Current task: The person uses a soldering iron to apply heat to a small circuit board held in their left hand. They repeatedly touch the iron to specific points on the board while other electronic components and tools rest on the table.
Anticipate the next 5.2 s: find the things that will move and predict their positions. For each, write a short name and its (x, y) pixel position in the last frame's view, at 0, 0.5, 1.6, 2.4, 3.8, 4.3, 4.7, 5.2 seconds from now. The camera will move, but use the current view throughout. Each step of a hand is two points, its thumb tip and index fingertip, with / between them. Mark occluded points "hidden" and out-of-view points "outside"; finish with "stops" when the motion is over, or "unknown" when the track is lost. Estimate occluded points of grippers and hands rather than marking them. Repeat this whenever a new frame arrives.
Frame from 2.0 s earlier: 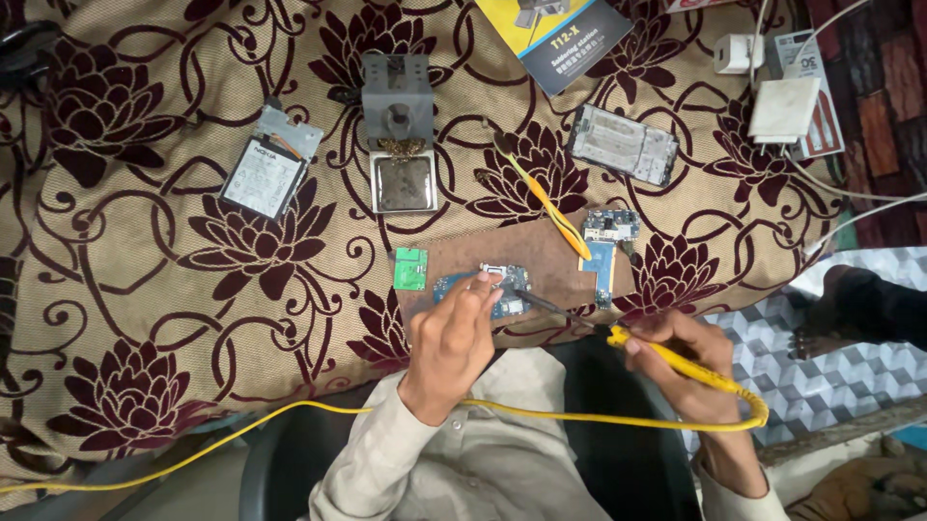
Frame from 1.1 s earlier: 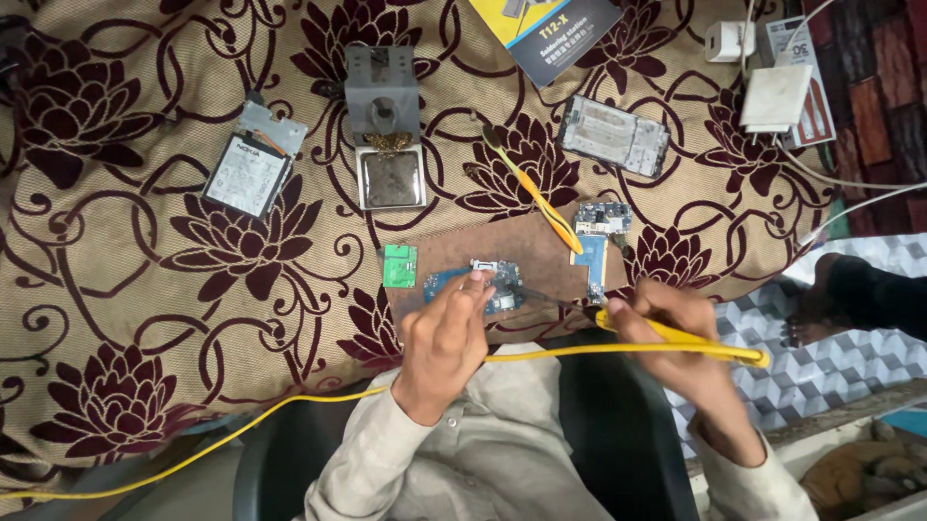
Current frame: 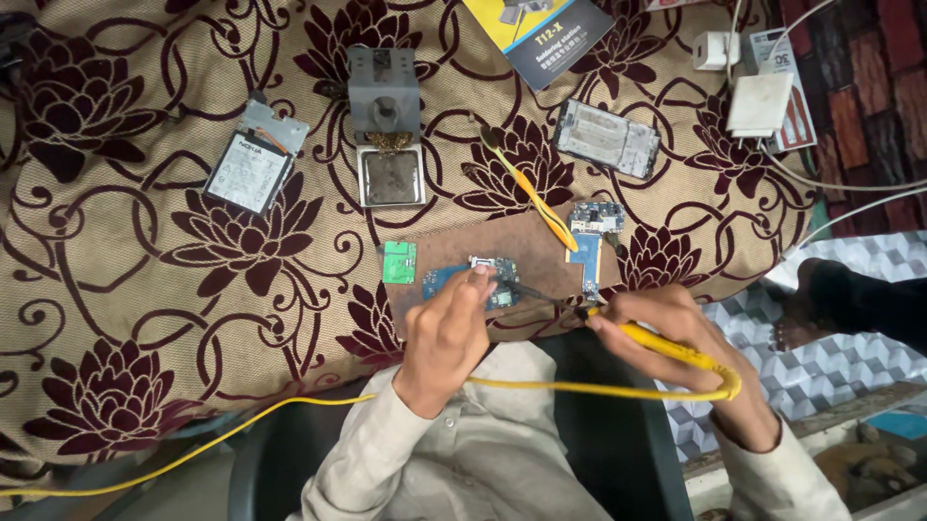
yellow soldering iron: (608, 321) (611, 306) (611, 306) (606, 294) (595, 328) (596, 319) (604, 318) (603, 335)
left hand: (478, 293)/(484, 271) (477, 288)/(481, 262) (478, 289)/(483, 269) (481, 294)/(470, 282) (484, 293)/(473, 285) (481, 290)/(469, 283) (484, 285)/(468, 276) (480, 286)/(481, 268)
right hand: (601, 330)/(623, 333) (602, 297)/(641, 315) (601, 301)/(643, 317) (596, 281)/(633, 303) (585, 336)/(617, 342) (590, 323)/(603, 327) (604, 316)/(625, 332) (597, 333)/(608, 340)

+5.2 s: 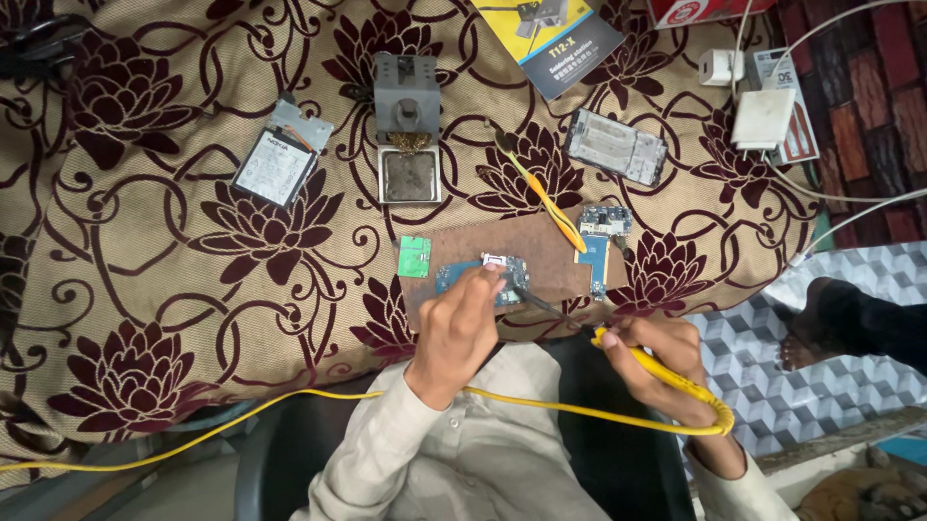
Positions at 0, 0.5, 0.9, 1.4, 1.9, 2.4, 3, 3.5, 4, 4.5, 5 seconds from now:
yellow soldering iron: (608, 340) (609, 338) (607, 340) (604, 331) (591, 315) (606, 302) (606, 324) (620, 303) (616, 302) (609, 313) (610, 304)
right hand: (603, 338)/(613, 345) (608, 333)/(622, 346) (606, 333)/(623, 347) (594, 331)/(620, 343) (582, 323)/(599, 326) (590, 303)/(616, 313) (602, 340)/(623, 346) (606, 304)/(635, 315) (604, 308)/(637, 314) (597, 320)/(628, 326) (599, 310)/(628, 316)

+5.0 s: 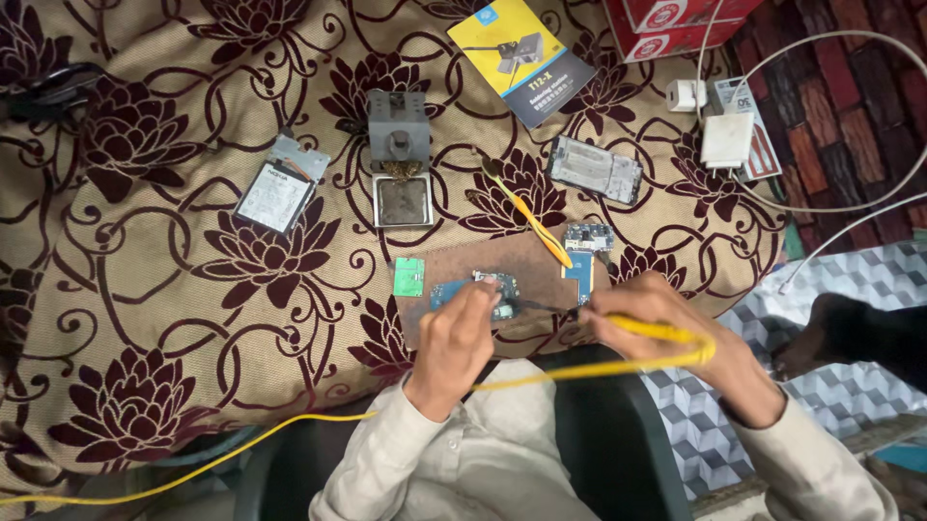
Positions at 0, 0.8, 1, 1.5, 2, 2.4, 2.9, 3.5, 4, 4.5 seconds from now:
yellow soldering iron: (600, 318) (594, 351) (612, 326) (597, 326) (588, 329) (611, 321) (604, 324) (580, 319) (586, 341) (599, 328)
left hand: (489, 299)/(495, 282) (489, 313)/(499, 286) (489, 309)/(501, 283) (490, 311)/(502, 288) (486, 310)/(499, 281) (492, 316)/(500, 282) (488, 314)/(500, 282) (481, 316)/(494, 283) (475, 311)/(485, 284) (469, 324)/(491, 286)
right hand: (590, 324)/(618, 330) (596, 363)/(617, 372) (606, 321)/(631, 338) (592, 334)/(612, 334) (588, 350)/(608, 352) (606, 312)/(639, 328) (599, 315)/(623, 333) (582, 338)/(586, 332) (580, 347)/(596, 357) (593, 320)/(615, 335)

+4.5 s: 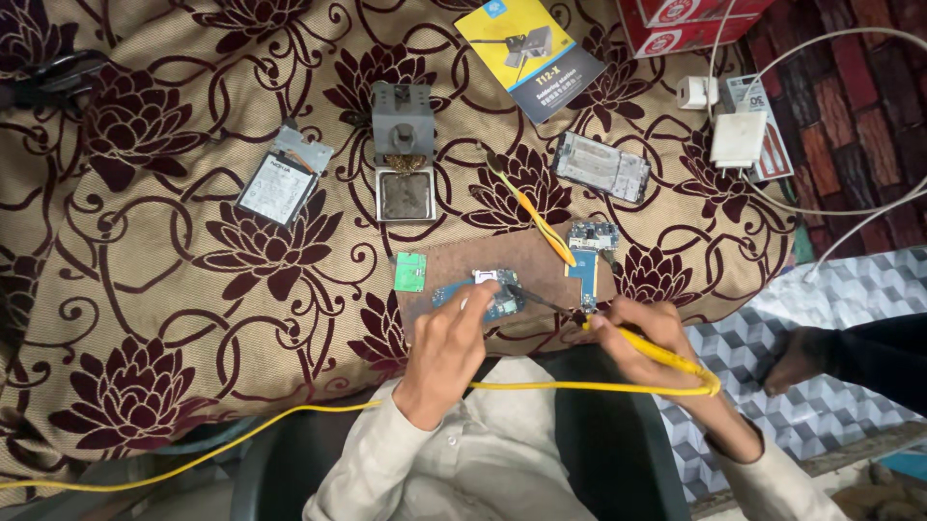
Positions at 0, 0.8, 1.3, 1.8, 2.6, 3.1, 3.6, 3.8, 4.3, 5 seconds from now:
yellow soldering iron: (601, 327) (599, 352) (596, 356) (612, 328) (614, 328) (609, 329) (603, 334) (601, 335) (600, 337) (619, 344)
blue circuit board with silver card slot: (478, 297) (476, 298) (472, 302) (473, 302) (473, 305) (472, 301) (466, 302) (465, 304) (471, 309) (481, 324)
small green screwdriver with white cap: hidden hidden hidden (465, 312) (454, 316) (465, 307) (476, 333) (481, 353) stops
left hand: (471, 321)/(493, 283) (468, 317)/(480, 298) (465, 312)/(475, 296) (461, 312)/(472, 297) (454, 323)/(460, 306) (467, 313)/(448, 302) (446, 349)/(454, 314) (471, 341)/(457, 299) (444, 358)/(459, 309) (453, 377)/(468, 332)
right hand: (595, 320)/(617, 335) (597, 348)/(610, 360) (599, 359)/(607, 369) (613, 322)/(628, 339) (614, 316)/(629, 335) (610, 319)/(624, 340) (604, 322)/(620, 343) (602, 325)/(618, 346) (592, 328)/(620, 346) (617, 347)/(613, 341)

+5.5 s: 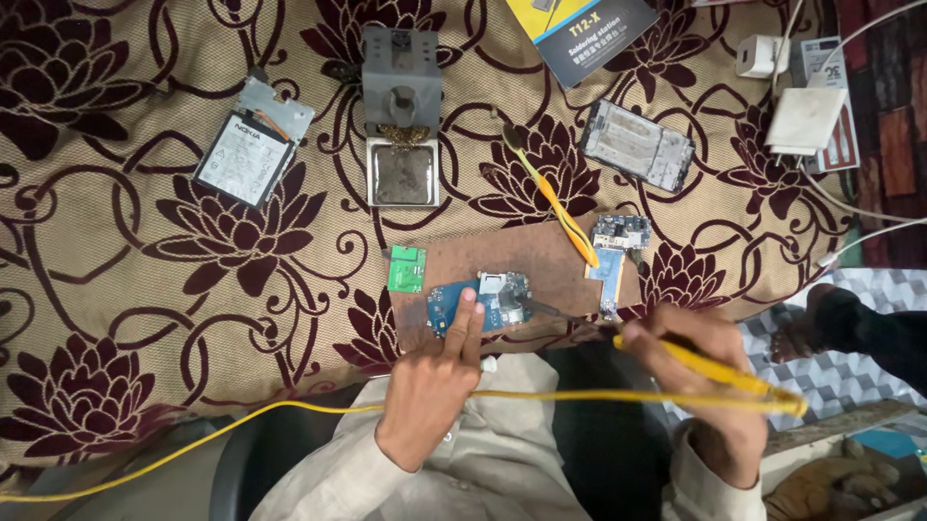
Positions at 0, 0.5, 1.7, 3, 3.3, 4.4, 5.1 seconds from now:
yellow soldering iron: (637, 342) (634, 347) (634, 348) (630, 339) (630, 336) (611, 353) (617, 359)
blue circuit board with silver card slot: (479, 302) (479, 302) (482, 299) (486, 287) stops
left hand: (446, 358)/(462, 312) (449, 357)/(469, 307) (450, 353)/(469, 303) (460, 336)/(476, 292) stops
right hand: (620, 326)/(645, 358) (617, 359)/(631, 348) (641, 329)/(663, 361) (630, 321)/(651, 351) (621, 341)/(634, 346) (618, 352)/(625, 368) (622, 362)/(630, 371)

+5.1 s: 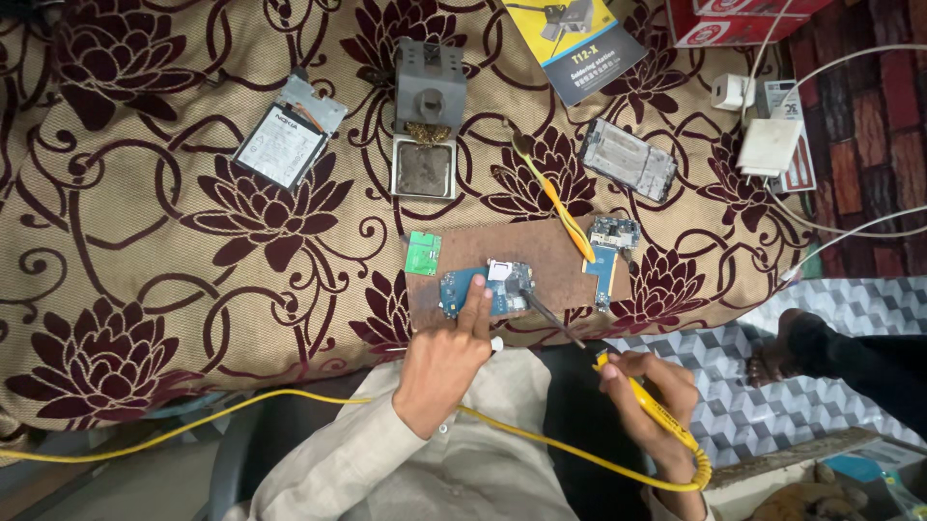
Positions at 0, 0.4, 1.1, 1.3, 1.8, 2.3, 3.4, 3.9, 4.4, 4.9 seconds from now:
yellow soldering iron: (605, 363) (612, 351) (589, 379) (592, 374) (580, 372) (571, 384) (566, 367) (574, 368) (599, 367) (617, 367)
blue circuit board with silver card slot: (485, 289) (484, 289) (483, 292) (483, 293) (481, 293) (479, 293) (479, 288) (477, 289) (476, 295) (470, 304)
left hand: (459, 335)/(477, 293) (460, 336)/(475, 295) (471, 341)/(476, 293) (476, 342)/(476, 295) (461, 338)/(473, 294) (467, 340)/(471, 295) (482, 344)/(470, 295) (471, 337)/(470, 291) (441, 336)/(467, 294) (427, 358)/(461, 302)
right hand: (610, 366)/(617, 374) (613, 348)/(623, 361) (591, 374)/(599, 389) (595, 372)/(604, 387) (581, 372)/(593, 389) (573, 385)/(580, 402) (569, 369)/(580, 386) (575, 371)/(582, 385) (611, 369)/(608, 372) (632, 378)/(627, 370)

